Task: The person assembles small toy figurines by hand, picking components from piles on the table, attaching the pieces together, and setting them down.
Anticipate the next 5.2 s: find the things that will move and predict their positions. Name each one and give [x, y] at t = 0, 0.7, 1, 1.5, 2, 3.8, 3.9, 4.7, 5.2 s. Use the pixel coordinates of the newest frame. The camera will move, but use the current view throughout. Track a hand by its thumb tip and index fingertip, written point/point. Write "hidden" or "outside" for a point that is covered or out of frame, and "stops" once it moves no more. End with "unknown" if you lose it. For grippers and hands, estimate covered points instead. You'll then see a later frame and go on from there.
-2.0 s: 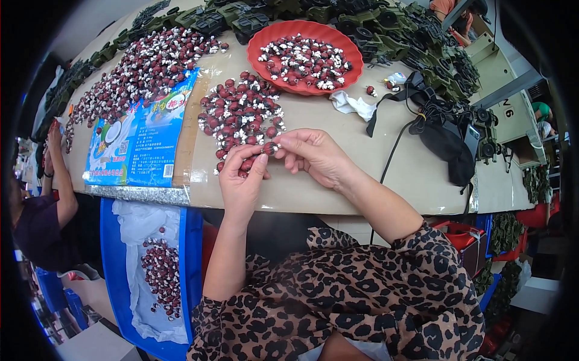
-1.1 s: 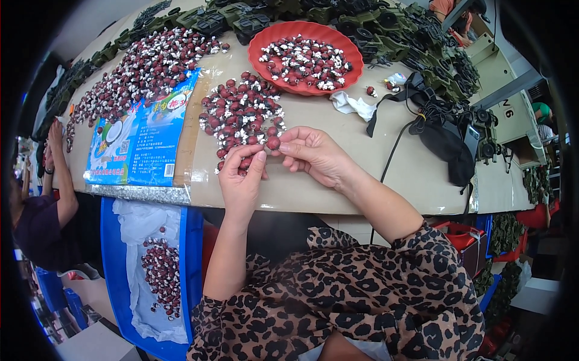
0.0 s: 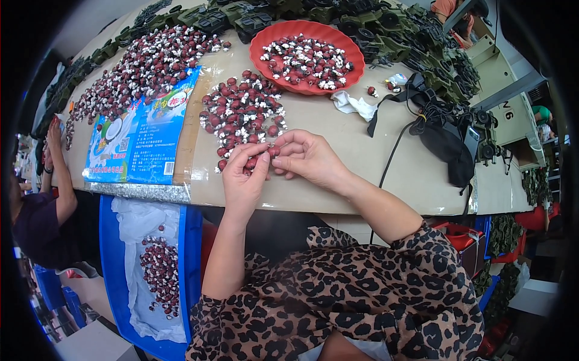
red and white toy figurine: [273, 152] [271, 155] [143, 213] hidden hidden hidden hidden hidden hidden
handful of red and white figurines: [251, 162] [252, 165] [150, 228] hidden hidden hidden hidden hidden hidden
red and white toy figurine: hidden hidden [259, 150] [259, 150] [273, 145] [268, 149] [268, 149] hidden hidden
red and white toy figurine: [273, 131] [273, 131] [273, 131] [273, 131] [273, 131] [273, 131] [273, 131] [272, 139] [272, 146]
left hand: [268, 157]/[270, 148] [267, 161]/[267, 150] [135, 222]/[140, 213] [147, 224]/[133, 216] [271, 154]/[268, 137] [269, 157]/[261, 133] [268, 156]/[261, 133] [260, 153]/[263, 141] [267, 156]/[265, 139]
right hand: [277, 161]/[276, 148] [275, 166]/[275, 151] [287, 148]/[284, 140] [286, 137]/[280, 120] [283, 151]/[279, 137] [279, 159]/[281, 151] [280, 158]/[281, 151] [281, 147]/[276, 132] [281, 153]/[275, 140]

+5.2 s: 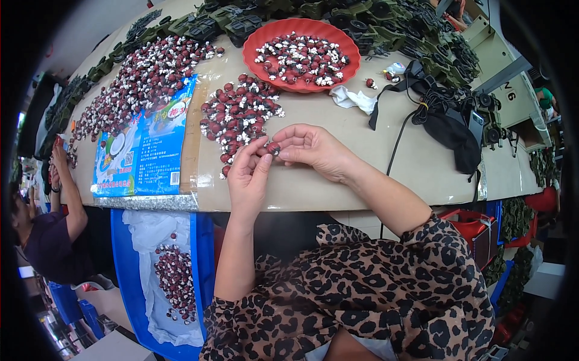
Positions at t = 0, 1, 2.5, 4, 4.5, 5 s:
left hand: [270, 158]/[267, 142] [273, 160]/[269, 143] [246, 153]/[250, 145] [262, 153]/[269, 150] [257, 153]/[268, 144] [251, 152]/[259, 146]
right hand: [283, 154]/[276, 142] [284, 152]/[274, 152] [283, 148]/[276, 133] [284, 153]/[275, 157] [278, 159]/[274, 149] [276, 153]/[274, 149]

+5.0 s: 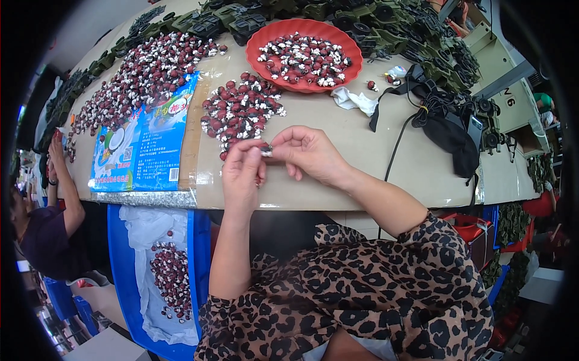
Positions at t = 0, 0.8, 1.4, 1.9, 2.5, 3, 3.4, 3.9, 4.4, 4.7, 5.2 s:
red and white toy figurine: [265, 149] [245, 163] [249, 165] [246, 165] [246, 165] [245, 165] [245, 164] hidden hidden hidden hidden
red and white toy figurine: hidden [276, 136] [272, 145] [272, 150] [272, 149] [271, 151] [268, 151] [146, 229] hidden hidden hidden
left hand: [252, 150]/[261, 143] [258, 154]/[258, 152] [270, 154]/[269, 143] [263, 152]/[266, 147] [264, 152]/[268, 143] [264, 152]/[268, 143] [263, 150]/[266, 151] [134, 226]/[134, 219] [217, 150]/[196, 135] [270, 126]/[247, 110] [252, 141]/[250, 130]
right hand: [278, 151]/[276, 147] [287, 136]/[276, 133] [286, 142]/[281, 150] unknown

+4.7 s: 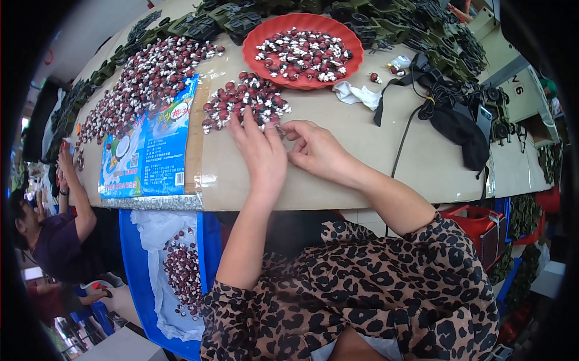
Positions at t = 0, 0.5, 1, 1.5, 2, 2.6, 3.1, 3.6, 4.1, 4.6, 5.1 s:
red and white toy figurine: hidden [298, 136] [283, 144] [279, 146] [278, 147] [278, 146] [274, 147] [251, 165] [259, 165] hidden hidden
red and white toy figurine: hidden hidden hidden hidden hidden hidden hidden [286, 156] [284, 138] [275, 147] [276, 151]
left hand: [271, 126]/[247, 111] [253, 142]/[251, 131] [276, 150]/[275, 133] [274, 153]/[268, 134] [272, 153]/[269, 135] [275, 153]/[267, 134] [273, 154]/[261, 132] [243, 152]/[246, 139] [278, 153]/[271, 139] [267, 150]/[271, 140] [262, 147]/[271, 142]
right hand: [293, 154]/[287, 130] [298, 152]/[297, 129] [291, 139]/[281, 136] [288, 147]/[278, 143] [288, 148]/[277, 145] [289, 149]/[281, 145] [286, 154]/[282, 145] [287, 165]/[288, 152] [288, 144]/[283, 138] [288, 146]/[280, 148] [287, 147]/[280, 155]

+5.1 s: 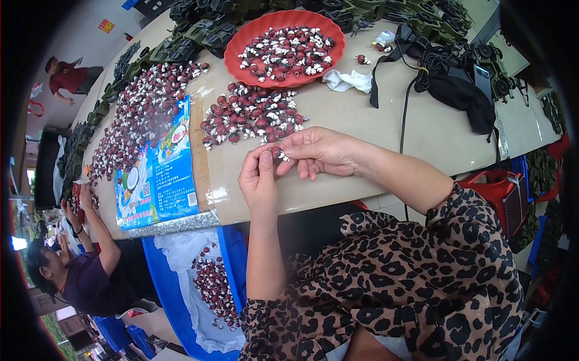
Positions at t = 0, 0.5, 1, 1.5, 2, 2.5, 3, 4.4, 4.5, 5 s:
red and white toy figurine: [278, 154] [275, 152] [278, 148] [261, 172] hidden hidden hidden hidden hidden hidden
red and white toy figurine: hidden hidden hidden [289, 141] [294, 137] [290, 143] [283, 141] [271, 144] [275, 145] [276, 147]
left hand: [264, 153]/[272, 147] [266, 154]/[266, 140] [275, 152]/[273, 138] [251, 159]/[260, 154] [259, 153]/[264, 144] [277, 156]/[271, 140] [278, 155]/[271, 139] [269, 154]/[268, 143] [270, 153]/[270, 142] [271, 154]/[272, 147]
right hand: [287, 149]/[283, 157] [285, 155]/[281, 148] [286, 161]/[283, 149] [295, 154]/[290, 137] [299, 147]/[298, 135] [295, 131]/[288, 142] [289, 131]/[283, 139] [287, 143]/[284, 152] [288, 145]/[285, 154] [288, 148]/[285, 160]

